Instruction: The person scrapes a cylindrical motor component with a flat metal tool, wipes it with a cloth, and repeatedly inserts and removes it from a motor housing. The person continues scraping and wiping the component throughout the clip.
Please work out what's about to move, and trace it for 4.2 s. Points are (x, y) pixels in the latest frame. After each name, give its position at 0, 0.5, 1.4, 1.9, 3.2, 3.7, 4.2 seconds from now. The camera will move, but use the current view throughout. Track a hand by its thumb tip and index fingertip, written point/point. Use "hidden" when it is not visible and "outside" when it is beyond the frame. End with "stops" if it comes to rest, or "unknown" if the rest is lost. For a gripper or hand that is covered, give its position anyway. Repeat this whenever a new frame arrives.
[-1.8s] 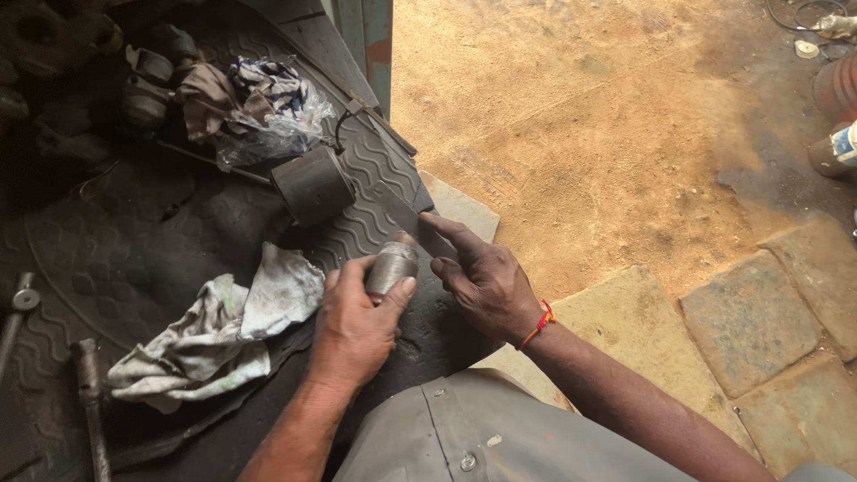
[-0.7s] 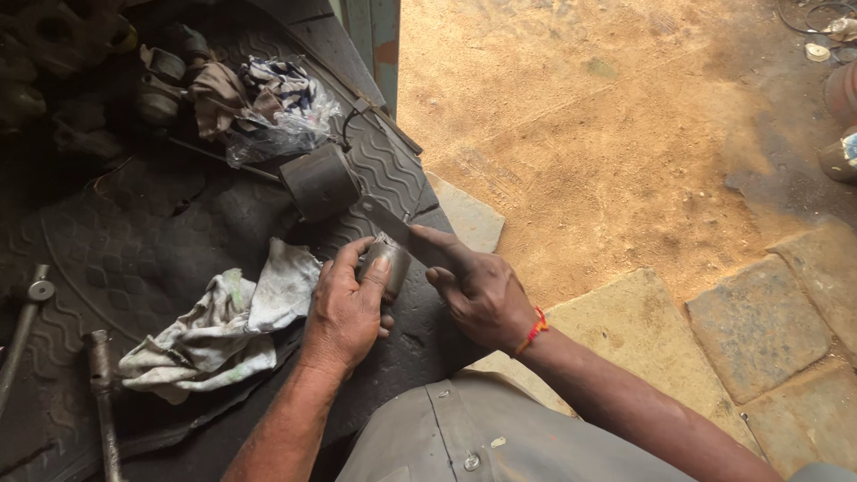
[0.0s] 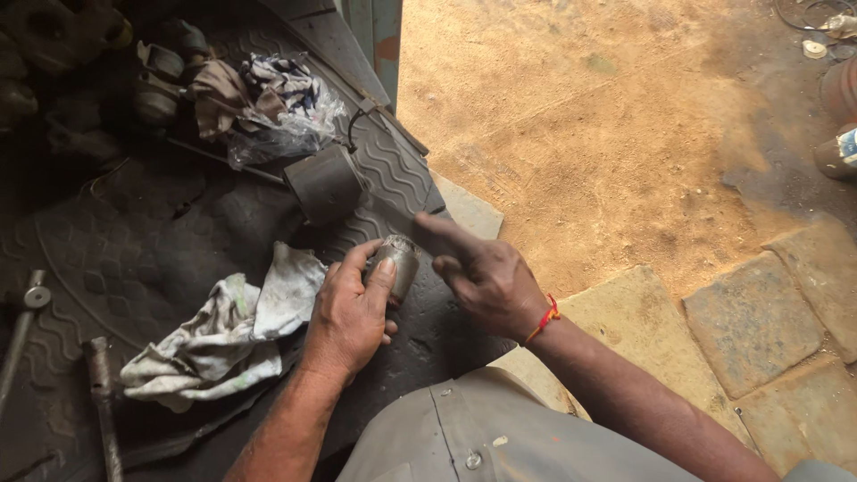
flat dark hacksaw blade: (408, 225) (436, 232) (415, 249) (410, 250) (430, 247) (429, 227) (413, 240)
left hand: (393, 262)/(382, 245) (388, 262)/(374, 241) (398, 271)/(379, 240) (404, 277)/(379, 243) (419, 288)/(372, 259) (417, 289)/(368, 254) (425, 293)/(378, 253)
right hand: (439, 261)/(421, 210) (457, 269)/(449, 228) (438, 260)/(417, 224) (441, 267)/(413, 233) (449, 264)/(425, 236) (450, 249)/(429, 214) (445, 257)/(421, 221)

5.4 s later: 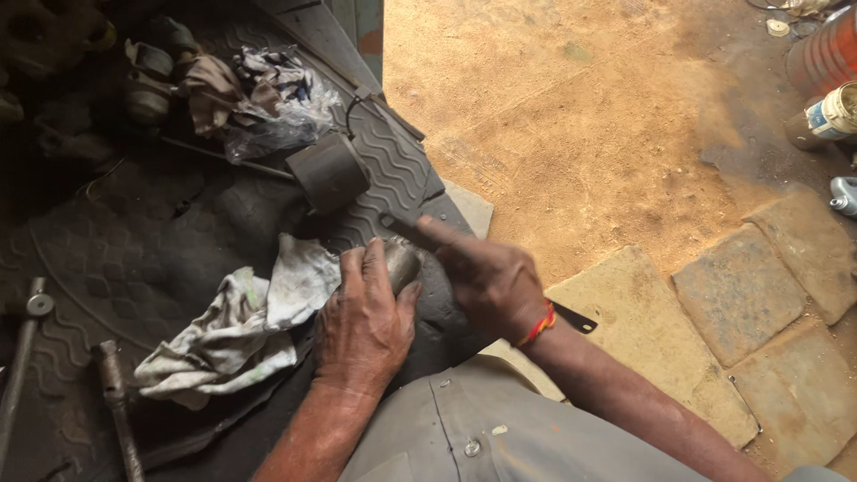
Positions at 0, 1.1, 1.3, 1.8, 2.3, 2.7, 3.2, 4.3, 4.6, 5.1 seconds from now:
flat dark hacksaw blade: (418, 236) (412, 238) (433, 222) (426, 227) (423, 223) (415, 236) (434, 223) (426, 237) (422, 238) (423, 230)
right hand: (451, 256)/(429, 215) (440, 257)/(420, 224) (449, 246)/(437, 212) (444, 248)/(434, 211) (448, 249)/(440, 212) (440, 254)/(427, 219) (447, 245)/(434, 214) (442, 250)/(424, 219) (440, 249)/(423, 214) (439, 241)/(425, 214)

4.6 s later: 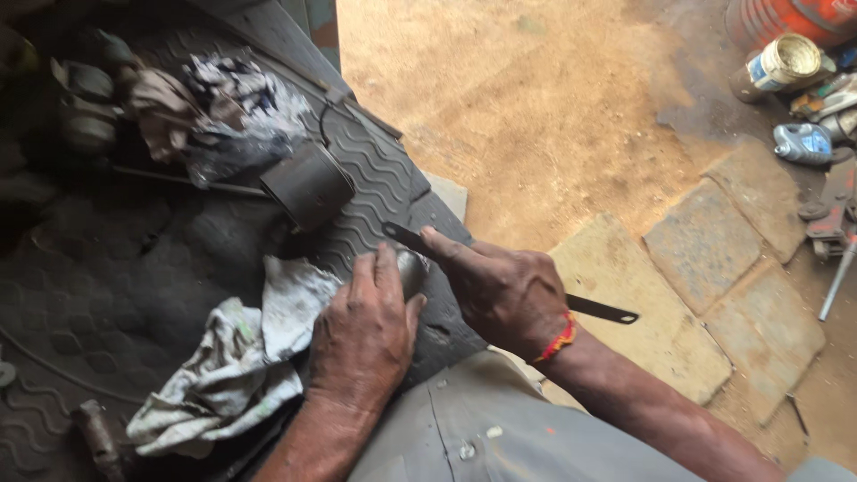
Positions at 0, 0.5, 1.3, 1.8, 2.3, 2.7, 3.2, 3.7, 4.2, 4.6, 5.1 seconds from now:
cylindrical metal motor armature: (408, 273) (409, 271) (401, 269) (395, 283) (385, 291) (381, 301) (382, 300) (387, 300) (395, 287) (380, 287) (386, 290)
flat dark hacksaw blade: (420, 244) (420, 235) (427, 230) (424, 228) (415, 238) (403, 270) (395, 263) (392, 267) (425, 224) (402, 255) (412, 244)
left hand: (421, 305)/(381, 245) (419, 309)/(382, 245) (423, 290)/(383, 266) (419, 292)/(375, 283) (405, 297)/(365, 286) (401, 295)/(366, 286) (402, 295)/(359, 283) (409, 296)/(366, 292) (426, 293)/(366, 286) (405, 288)/(354, 274) (418, 299)/(359, 277)
right hand: (441, 253)/(419, 218) (439, 244)/(420, 217) (450, 249)/(429, 213) (446, 245)/(425, 216) (446, 254)/(417, 227) (443, 273)/(410, 249) (437, 264)/(395, 241) (434, 271)/(393, 247) (457, 244)/(429, 205) (449, 253)/(406, 233) (449, 256)/(416, 224)

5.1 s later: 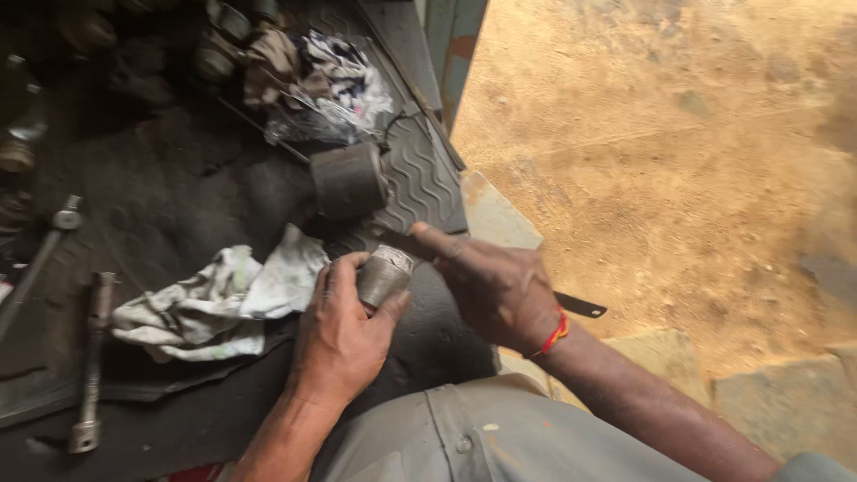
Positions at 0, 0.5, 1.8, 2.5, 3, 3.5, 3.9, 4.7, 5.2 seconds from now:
cylindrical metal motor armature: (384, 276) (382, 271) (386, 274) (385, 275) (394, 263) (388, 258) (391, 256) (392, 252) (386, 257)
flat dark hacksaw blade: (411, 245) (416, 225) (407, 242) (398, 248) (434, 228) (413, 241) (421, 232) (430, 226) (400, 237)
left hand: (406, 294)/(369, 256) (404, 290)/(364, 249) (409, 296)/(365, 252) (411, 290)/(367, 246) (396, 274)/(376, 245) (402, 271)/(374, 237) (402, 282)/(375, 239) (394, 266)/(380, 234) (404, 277)/(375, 228)
right hand: (439, 268)/(419, 229) (446, 255)/(416, 219) (440, 266)/(415, 228) (436, 267)/(412, 227) (457, 256)/(442, 215) (433, 258)/(424, 228) (437, 257)/(425, 220) (444, 254)/(437, 214) (431, 267)/(410, 229)

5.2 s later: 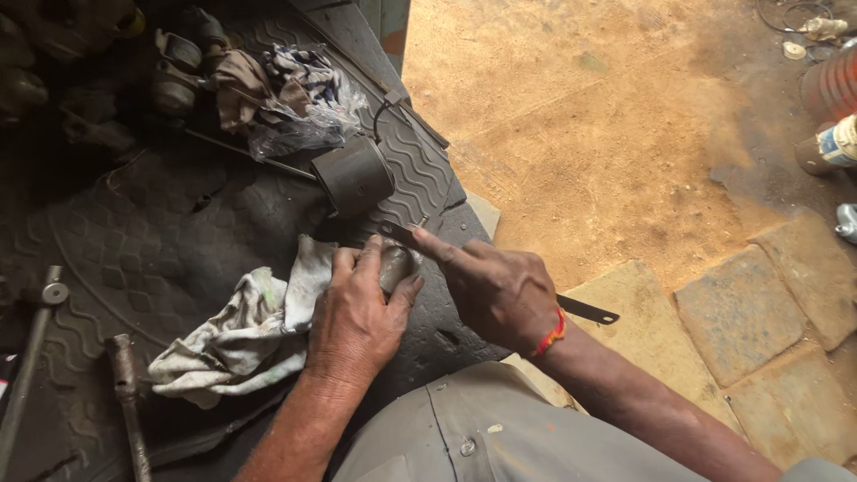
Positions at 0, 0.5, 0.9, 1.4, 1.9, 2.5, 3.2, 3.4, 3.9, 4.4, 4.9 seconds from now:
flat dark hacksaw blade: (412, 240) (420, 237) (430, 226) (424, 230) (423, 229) (440, 220) (420, 233) (412, 236) (416, 236) (421, 238) (430, 226)
left hand: (423, 281)/(375, 237) (427, 286)/(382, 233) (427, 289)/(387, 234) (426, 292)/(383, 232) (426, 294)/(384, 236) (421, 284)/(370, 230) (410, 270)/(382, 244) (410, 271)/(373, 245) (407, 274)/(372, 248) (409, 271)/(372, 245) (402, 276)/(380, 258)
right hand: (452, 263)/(421, 229) (452, 257)/(425, 225) (457, 251)/(432, 218) (453, 252)/(429, 223) (456, 253)/(431, 221) (459, 242)/(438, 206) (453, 252)/(430, 221) (448, 259)/(421, 224) (445, 258)/(423, 225) (447, 253)/(422, 222) (449, 254)/(429, 215)

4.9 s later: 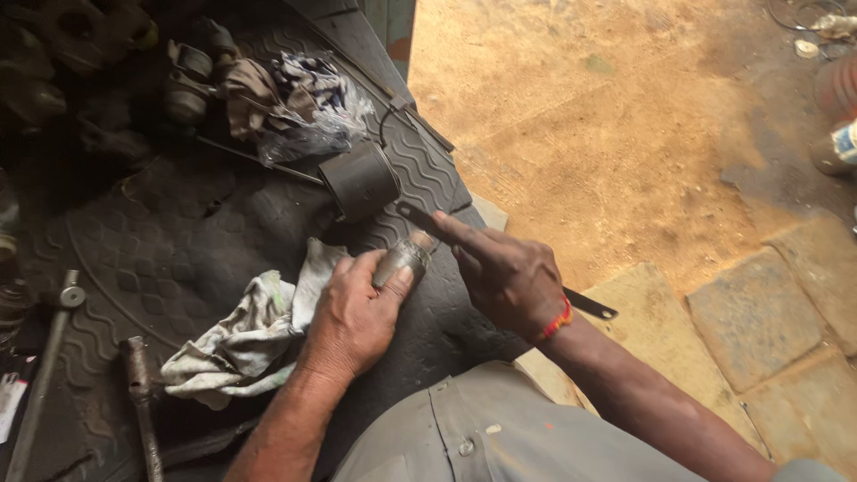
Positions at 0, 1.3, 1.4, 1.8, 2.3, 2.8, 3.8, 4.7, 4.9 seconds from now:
cylindrical metal motor armature: (400, 264) (398, 269) (400, 273) (396, 274) (387, 272) (373, 297) (345, 331) (333, 318) (324, 317)
flat dark hacksaw blade: (433, 225) (436, 229) (418, 253) (423, 252) (412, 250) (412, 245) (379, 296) (350, 277) (341, 292)
left hand: (405, 275)/(384, 257) (389, 277)/(367, 264) (391, 273)/(371, 260) (390, 265)/(375, 257) (412, 287)/(369, 255) (390, 314)/(351, 287) (367, 346)/(320, 318) (348, 335)/(307, 305) (334, 330)/(301, 302)
right hand: (451, 253)/(431, 215) (466, 252)/(437, 216) (463, 270)/(432, 243) (459, 273)/(431, 240) (439, 272)/(414, 236) (439, 269)/(414, 229) (424, 316)/(382, 286) (386, 303)/(347, 268) (380, 311)/(337, 282)

